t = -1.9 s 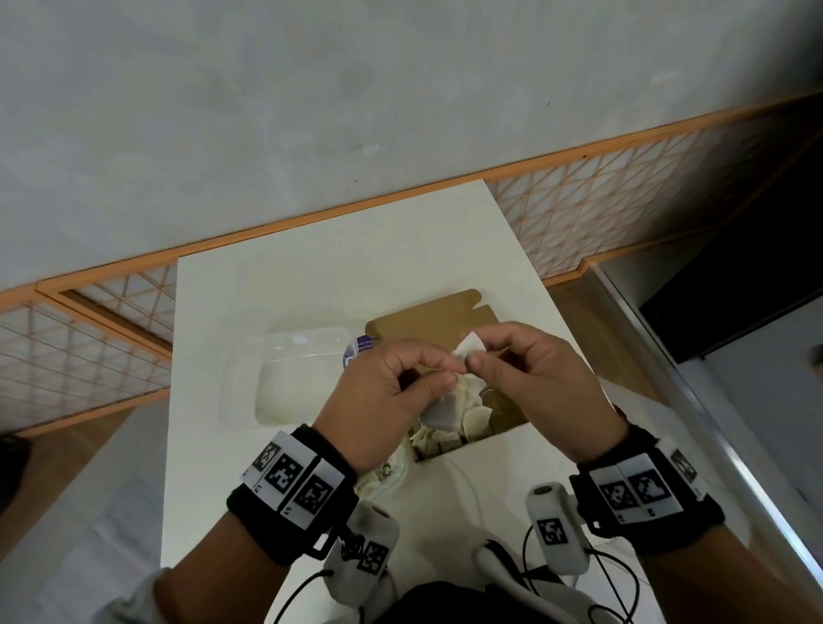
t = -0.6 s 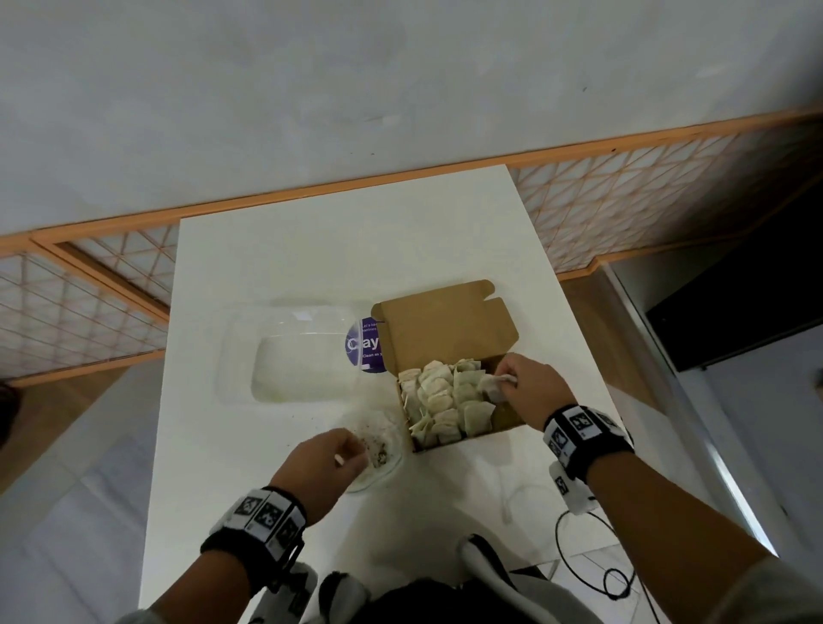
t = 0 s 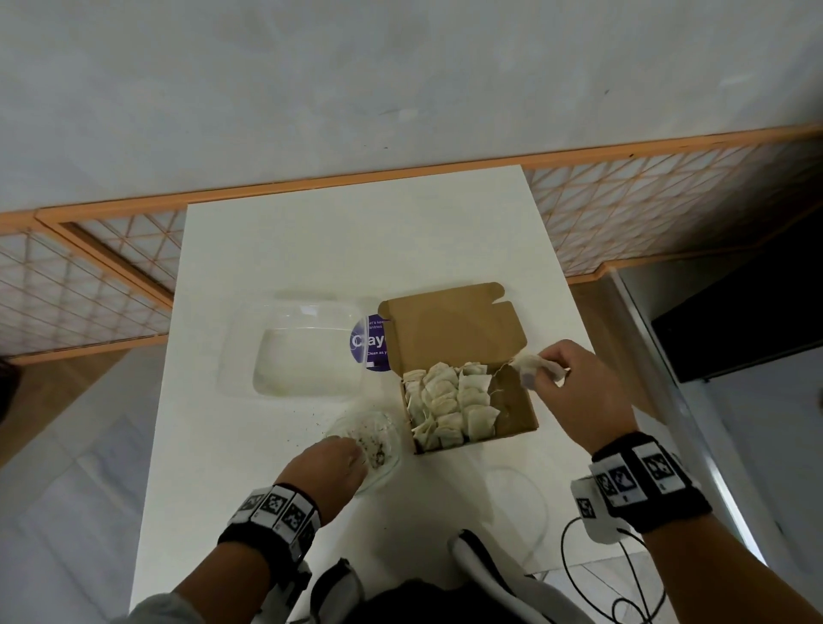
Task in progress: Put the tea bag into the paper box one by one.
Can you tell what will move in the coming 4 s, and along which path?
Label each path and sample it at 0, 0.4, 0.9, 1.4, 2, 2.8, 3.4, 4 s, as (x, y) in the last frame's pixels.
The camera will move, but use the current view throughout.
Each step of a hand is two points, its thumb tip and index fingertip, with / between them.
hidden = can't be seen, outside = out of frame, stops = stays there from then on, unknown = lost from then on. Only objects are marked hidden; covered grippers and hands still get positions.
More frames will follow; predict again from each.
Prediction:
white tea bag: (531, 369) (495, 385) (498, 366) stops
white tea bag: hidden hidden hidden hidden hidden hidden (366, 448) (374, 413)
left hand: (366, 453)/(360, 452) (366, 454)/(359, 458) (364, 459)/(360, 454) (380, 454)/(385, 444) (377, 459)/(381, 439) (374, 443)/(382, 440) (348, 436)/(354, 434) (329, 424)/(332, 424)
right hand: (534, 368)/(540, 370) (506, 377)/(504, 378) (505, 352)/(518, 364) (443, 405)/(450, 413) (431, 356)/(422, 359) (505, 382)/(501, 385) (453, 379)/(459, 369) (372, 417)/(381, 429)

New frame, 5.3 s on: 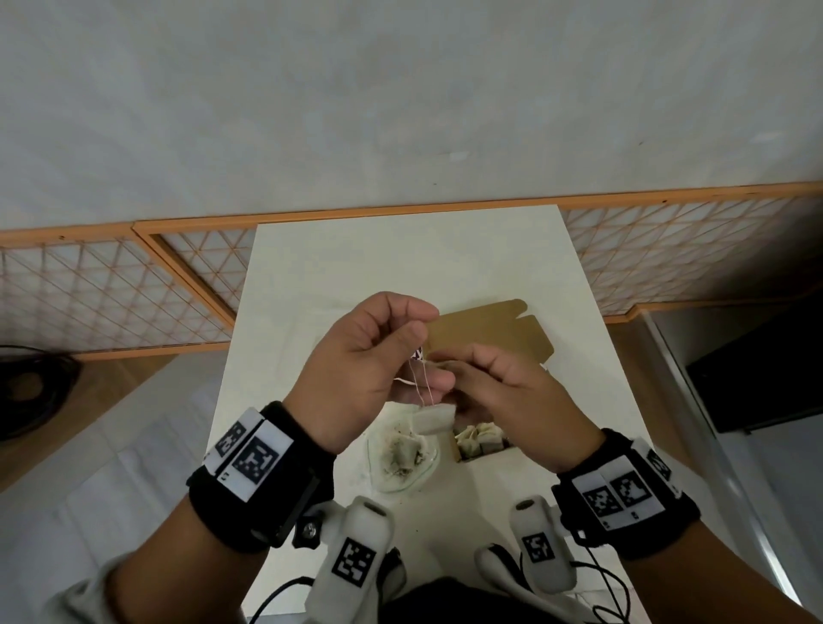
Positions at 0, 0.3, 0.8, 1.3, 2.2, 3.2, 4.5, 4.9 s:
white tea bag: (433, 418) (405, 429) (410, 425) (424, 411) (355, 412) (362, 435) (345, 463) (361, 452)
left hand: (417, 327)/(435, 320) (415, 322)/(431, 315) (420, 319)/(433, 312) (393, 329)/(398, 323) (353, 407)/(354, 407) (357, 426)/(359, 432) (344, 453)/(345, 462) (357, 439)/(357, 448)
right hand: (452, 367)/(430, 369) (426, 420)/(409, 373) (419, 419)/(390, 377) (433, 413)/(441, 323) (414, 445)/(399, 442) (399, 468)/(399, 448) (397, 459)/(398, 454) (434, 410)/(434, 415)

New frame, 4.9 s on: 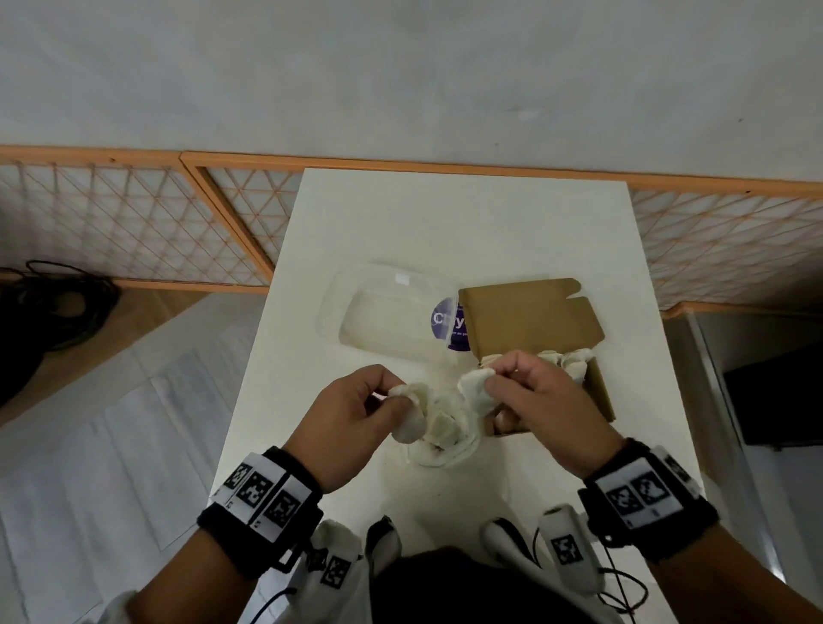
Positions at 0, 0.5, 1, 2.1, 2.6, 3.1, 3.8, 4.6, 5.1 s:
white tea bag: (409, 413) (538, 404) (526, 396) (401, 421) (444, 399) (587, 372) (590, 362) (612, 393) (577, 394)
white tea bag: (478, 391) (537, 354) (547, 388) (423, 418) (457, 401) (606, 378) (608, 355) (615, 390) (577, 390)
white tea bag: hidden hidden hidden hidden (496, 394) (600, 341) (616, 339) (617, 386) (577, 385)
left hand: (405, 400)/(406, 408) (519, 395)/(512, 396) (510, 381)/(517, 375) (397, 399)/(403, 401) (430, 381)/(439, 385) (558, 360)/(566, 353) (571, 347)/(569, 339) (439, 444)/(437, 427) (405, 444)/(422, 410)
right hand: (486, 382)/(484, 386) (553, 354)/(538, 356) (542, 372)/(533, 374) (441, 429)/(443, 425) (501, 380)/(488, 378) (616, 360)/(622, 304) (574, 370)/(583, 317) (619, 393)/(622, 392) (586, 387)/(583, 385)

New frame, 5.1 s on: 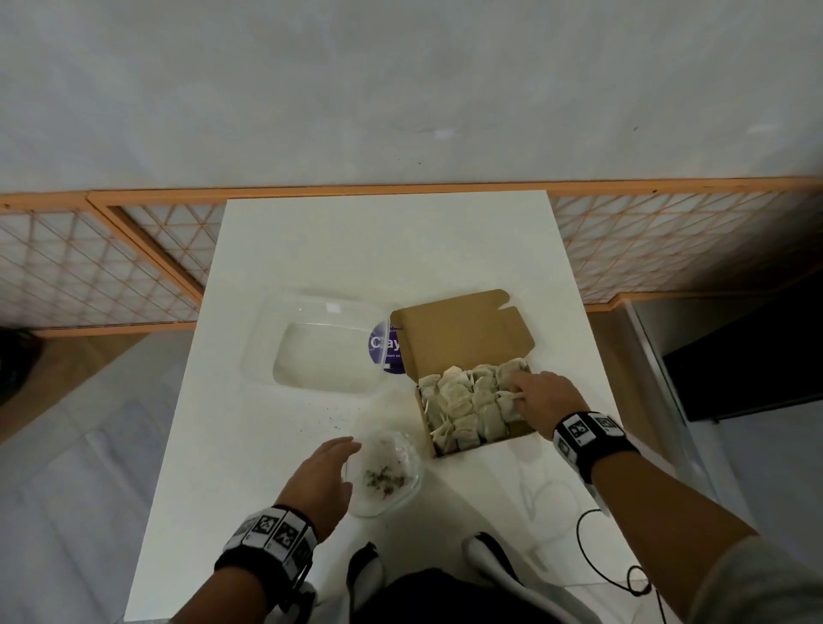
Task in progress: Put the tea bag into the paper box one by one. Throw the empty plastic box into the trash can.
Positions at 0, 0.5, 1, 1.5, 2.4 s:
clear plastic bag with tea crumbs: (383, 472) (383, 472) (396, 436) (381, 396) (361, 380)
left hand: (343, 483)/(359, 443) (319, 455)/(347, 414) (382, 471)/(345, 377) (362, 412)/(373, 413) (375, 392)/(370, 333)
right hand: (521, 396)/(518, 394) (456, 403)/(464, 392) (418, 415)/(399, 378) (397, 356)/(394, 335) (346, 321)/(310, 347)

